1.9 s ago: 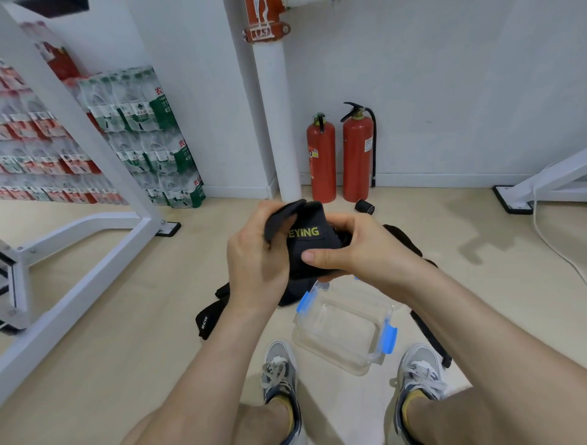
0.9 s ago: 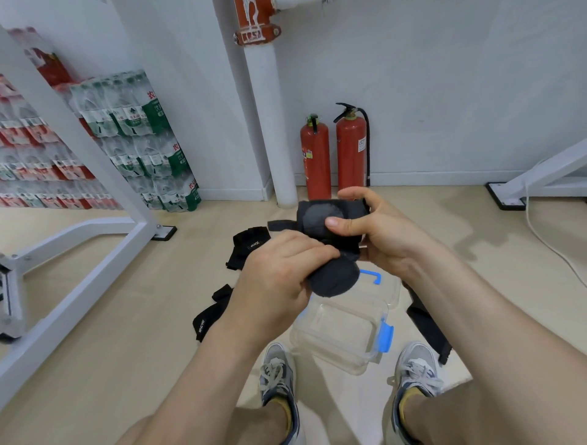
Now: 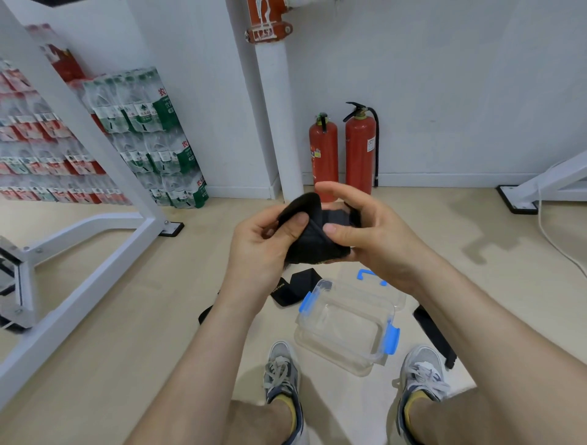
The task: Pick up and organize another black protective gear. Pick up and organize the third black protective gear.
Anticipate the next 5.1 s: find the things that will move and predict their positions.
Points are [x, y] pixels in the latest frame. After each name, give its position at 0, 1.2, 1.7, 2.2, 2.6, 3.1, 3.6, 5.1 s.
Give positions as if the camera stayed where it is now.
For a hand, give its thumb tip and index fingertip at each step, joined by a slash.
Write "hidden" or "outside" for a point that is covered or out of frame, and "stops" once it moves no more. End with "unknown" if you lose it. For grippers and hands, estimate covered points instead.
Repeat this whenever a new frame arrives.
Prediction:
black wrist wrap with yellow lettering: [314, 234] [323, 245] [311, 285] [307, 288] [303, 257] [279, 232] stops
black wrist wrap with white logo: [205, 316] [205, 316] [205, 316] [205, 316] [205, 316] [205, 316] [237, 295] [312, 333]
left hand: [302, 216]/[310, 208] [319, 233]/[319, 218] [295, 273]/[308, 277] [303, 274]/[311, 282] [294, 259]/[286, 254] [287, 304]/[287, 293] [223, 335]/[226, 317] [273, 264]/[278, 266]
right hand: [321, 229]/[313, 191] [318, 229]/[308, 220] [307, 266]/[304, 285] [322, 275]/[322, 277] [315, 266]/[311, 246] [314, 290]/[312, 294] [277, 293]/[274, 281] [317, 332]/[305, 330]

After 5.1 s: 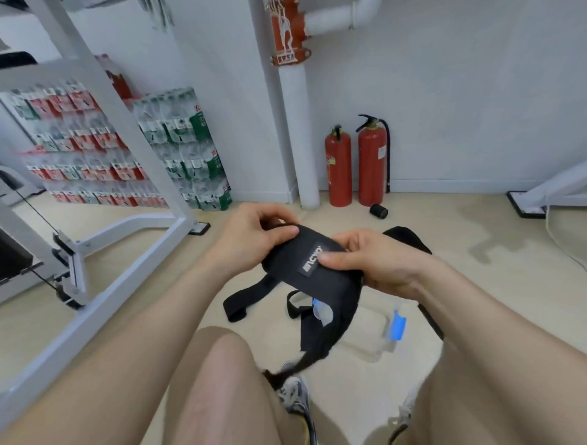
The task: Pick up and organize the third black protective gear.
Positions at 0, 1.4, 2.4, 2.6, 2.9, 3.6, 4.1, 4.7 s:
black wrist wrap with white logo: [316, 271] [437, 365] [438, 394] [440, 386] [482, 296] [360, 322] [322, 315] [334, 259]
black wrist wrap with white logo: hidden [448, 329] [433, 356] [435, 353] [420, 245] [269, 193] [276, 243] [298, 234]
left hand: [291, 228]/[294, 228] [434, 311]/[437, 308] [424, 354]/[436, 339] [439, 339]/[454, 329] [433, 237]/[460, 200] [234, 209]/[256, 134] [234, 227]/[220, 184] [289, 234]/[298, 237]
right hand: [320, 267]/[312, 271] [480, 334]/[474, 332] [453, 392]/[466, 387] [453, 377]/[460, 377] [480, 277]/[488, 271] [339, 283]/[312, 288] [260, 274]/[265, 285] [313, 204]/[308, 214]

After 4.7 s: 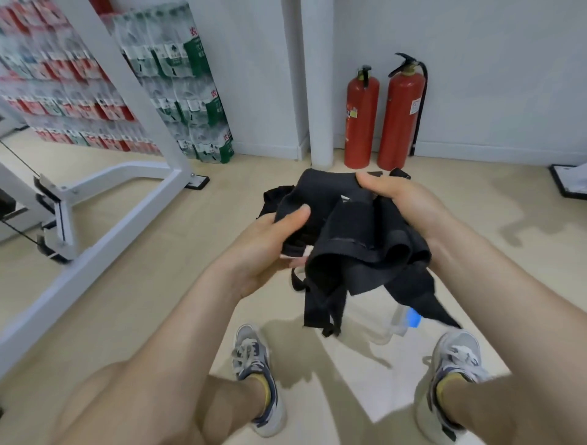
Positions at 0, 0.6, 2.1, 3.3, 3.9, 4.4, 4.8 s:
black wrist wrap with white logo: [367, 248] [317, 272] [357, 236] [355, 258] [351, 277] [348, 258] [346, 245]
black wrist wrap with white logo: [312, 202] [264, 221] [314, 228] [294, 195] [285, 197] [299, 224] [303, 207]
left hand: [313, 215]/[325, 219] [297, 233]/[300, 216] [314, 273]/[323, 270] [307, 223]/[297, 176] [284, 196]/[274, 167] [283, 197]/[285, 187] [309, 197]/[321, 187]
right hand: [353, 174]/[344, 188] [321, 277]/[311, 271] [342, 204]/[329, 207] [333, 232]/[327, 227] [327, 217]/[324, 215] [359, 167]/[353, 167] [339, 191]/[331, 191]

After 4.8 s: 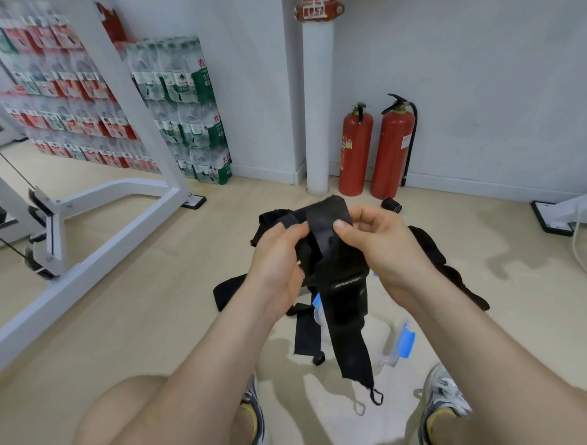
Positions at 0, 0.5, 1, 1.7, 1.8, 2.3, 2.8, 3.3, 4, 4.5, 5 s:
black wrist wrap with white logo: [341, 275] [340, 274] [341, 283] [325, 281] [320, 287] [317, 315] [307, 298] [347, 305] [316, 271] [334, 290] [348, 278]
black wrist wrap with white logo: [301, 237] [313, 257] [316, 266] [308, 258] [304, 264] [299, 219] [274, 216] [322, 320] [307, 257] [313, 290] [336, 281]
left hand: [307, 227]/[319, 219] [303, 217]/[325, 217] [327, 240]/[333, 222] [308, 222]/[314, 218] [307, 218]/[305, 216] [309, 216]/[298, 222] [316, 227]/[302, 221] [297, 212]/[280, 215] [297, 204]/[298, 210] [312, 217]/[312, 218] [339, 238]/[343, 244]
right hand: [335, 224]/[328, 223] [342, 213]/[334, 216] [335, 214]/[332, 215] [315, 232]/[318, 227] [309, 235]/[312, 233] [325, 223]/[325, 235] [303, 255]/[293, 243] [325, 239]/[314, 248] [315, 234]/[304, 230] [319, 250]/[329, 211] [355, 219]/[361, 206]

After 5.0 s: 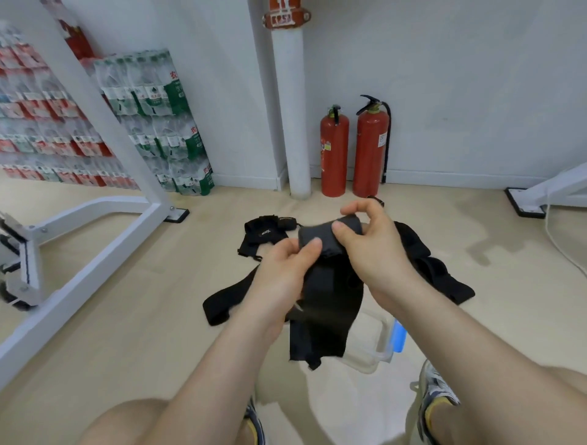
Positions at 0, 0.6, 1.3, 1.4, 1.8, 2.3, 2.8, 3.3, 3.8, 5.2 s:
black wrist wrap with white logo: [330, 280] [299, 275] [307, 287] [302, 289] [330, 264] [331, 230] [302, 243] [297, 244] [301, 246] [302, 241]
black wrist wrap with white logo: [319, 284] [291, 280] [298, 297] [296, 298] [321, 278] [318, 253] [299, 275] [297, 276] [305, 283] [306, 280]
left hand: [319, 241]/[324, 246] [277, 223]/[284, 224] [289, 222]/[297, 217] [288, 221]/[294, 216] [306, 307]/[311, 292] [284, 259]/[288, 243] [298, 275]/[303, 257] [294, 271]/[293, 264] [290, 289]/[293, 254] [300, 268]/[294, 270]
right hand: [332, 221]/[337, 208] [362, 221]/[348, 223] [313, 220]/[298, 228] [312, 221]/[297, 226] [365, 200]/[360, 195] [346, 216]/[334, 200] [310, 240]/[293, 229] [302, 244]/[291, 230] [298, 259]/[291, 237] [302, 258]/[300, 230]

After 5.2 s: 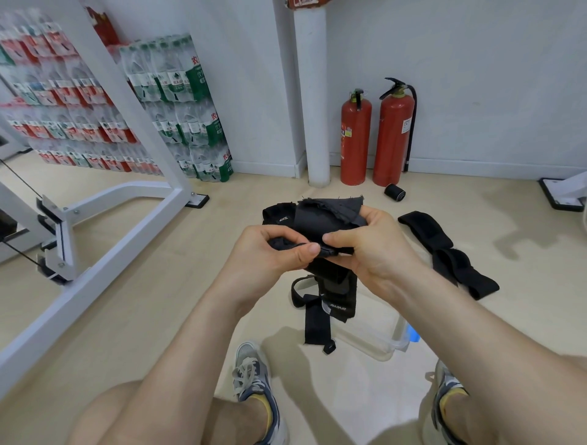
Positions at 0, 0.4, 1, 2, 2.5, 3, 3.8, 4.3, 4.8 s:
black wrist wrap with white logo: [323, 223] [325, 219] [325, 219] [329, 215] [326, 217] [334, 204] [330, 205] [333, 201] [338, 197]
black wrist wrap with white logo: [326, 261] [325, 257] [325, 256] [331, 259] [333, 256] [325, 235] [321, 233] [318, 227] [322, 221]
left hand: [321, 249]/[314, 251] [310, 237]/[298, 232] [308, 240]/[303, 225] [319, 243]/[319, 218] [322, 241]/[310, 232] [317, 242]/[300, 225] [314, 254]/[310, 221] [329, 232]/[314, 220] [312, 221]/[306, 215]
right hand: [323, 240]/[321, 213] [317, 236]/[321, 209] [324, 236]/[317, 213] [325, 231]/[315, 213] [324, 221]/[318, 208] [344, 197]/[341, 185] [324, 241]/[318, 199] [323, 230]/[332, 194] [332, 220]/[340, 190]

